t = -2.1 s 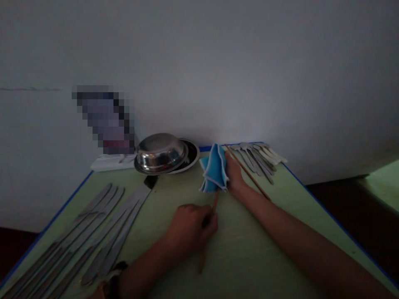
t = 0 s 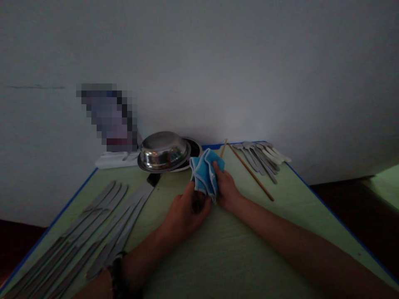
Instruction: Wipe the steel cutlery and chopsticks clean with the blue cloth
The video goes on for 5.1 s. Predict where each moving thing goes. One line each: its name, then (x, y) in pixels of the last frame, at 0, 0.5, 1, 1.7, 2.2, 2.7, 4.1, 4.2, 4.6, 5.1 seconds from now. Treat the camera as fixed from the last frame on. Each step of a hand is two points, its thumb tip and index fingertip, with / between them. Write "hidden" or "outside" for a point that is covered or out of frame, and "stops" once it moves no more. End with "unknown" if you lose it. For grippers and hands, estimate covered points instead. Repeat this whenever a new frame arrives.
blue cloth: (206, 172) (217, 166) (212, 168) (215, 165) (205, 172) (217, 165) (218, 166) (220, 166) (215, 169) (219, 171)
wooden chopstick: (213, 176) (217, 199) (216, 211) (218, 210) (211, 203) stops
left hand: (210, 200)/(204, 198) (221, 223)/(222, 222) (223, 242)/(214, 251) (224, 253)/(213, 253) (216, 227)/(208, 238) (211, 215)/(214, 206) (212, 209)/(206, 220) stops
right hand: (213, 161)/(206, 168) (221, 155)/(217, 160) (216, 156)/(210, 162) (219, 155)/(216, 160) (212, 158)/(205, 162) (221, 155)/(217, 156) (230, 150)/(222, 154) (234, 150)/(222, 153) (228, 152)/(221, 155) (232, 153)/(223, 157)

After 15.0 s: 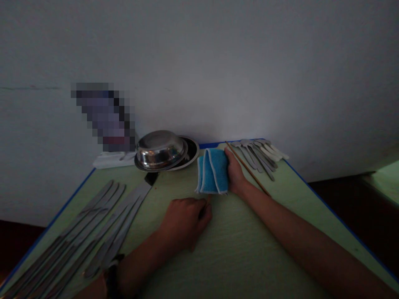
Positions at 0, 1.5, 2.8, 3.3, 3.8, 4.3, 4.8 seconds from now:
blue cloth: (213, 171) (215, 167) (253, 138) (238, 149) (212, 226) stops
wooden chopstick: (208, 201) (210, 210) (203, 212) (190, 181) (188, 173) (221, 155) (238, 169)
left hand: (209, 207)/(203, 217) (211, 220)/(201, 230) (205, 217)/(189, 237) (191, 196)/(189, 218) (192, 191)/(190, 209) (206, 198)/(205, 212) (211, 206)/(210, 210)
right hand: (224, 149)/(216, 157) (230, 151)/(222, 157) (265, 125)/(251, 123) (249, 137)/(233, 137) (206, 185)/(203, 184) (220, 140)/(217, 148) (230, 163)/(233, 163)

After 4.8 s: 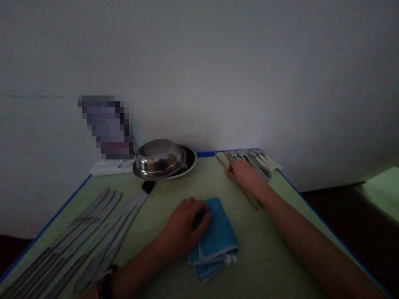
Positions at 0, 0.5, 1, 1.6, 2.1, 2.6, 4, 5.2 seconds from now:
blue cloth: (213, 238) (213, 238) (213, 238) (213, 238) (213, 238) (213, 238) (213, 238) (203, 213)
steel table knife: hidden hidden hidden hidden hidden hidden (135, 216) (181, 193)
left hand: (209, 215)/(208, 219) (209, 215)/(208, 220) (210, 215)/(209, 220) (210, 216)/(209, 220) (152, 209)/(141, 214) (134, 221)/(111, 202) (142, 218)/(144, 222) (182, 198)/(186, 203)
right hand: (228, 172)/(230, 173) (234, 167)/(238, 168) (234, 165)/(239, 167) (235, 165)/(239, 163) (180, 212)/(189, 208) (182, 193)/(187, 196) (183, 192)/(189, 196) (200, 214)/(197, 190)

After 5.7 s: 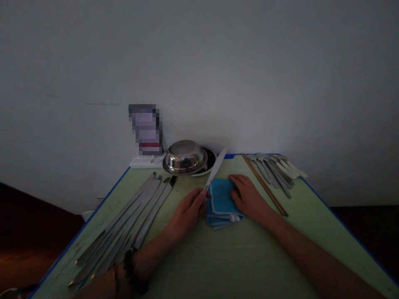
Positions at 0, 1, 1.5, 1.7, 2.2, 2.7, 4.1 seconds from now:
blue cloth: (224, 203) (250, 168) (212, 179) (217, 191) (238, 165) (219, 167) (231, 168)
steel table knife: (206, 188) (204, 185) (204, 188) (209, 187) (210, 192) (212, 193) (225, 189)
left hand: (207, 191)/(210, 199) (203, 192)/(206, 199) (208, 196)/(209, 199) (209, 198)/(210, 206) (210, 196)/(212, 202) (213, 199)/(214, 207) (217, 204)/(219, 201)
right hand: (233, 190)/(228, 177) (246, 142)/(252, 151) (208, 198)/(209, 198) (214, 188)/(214, 190) (242, 162)/(238, 159) (220, 176)/(218, 186) (238, 168)/(232, 167)

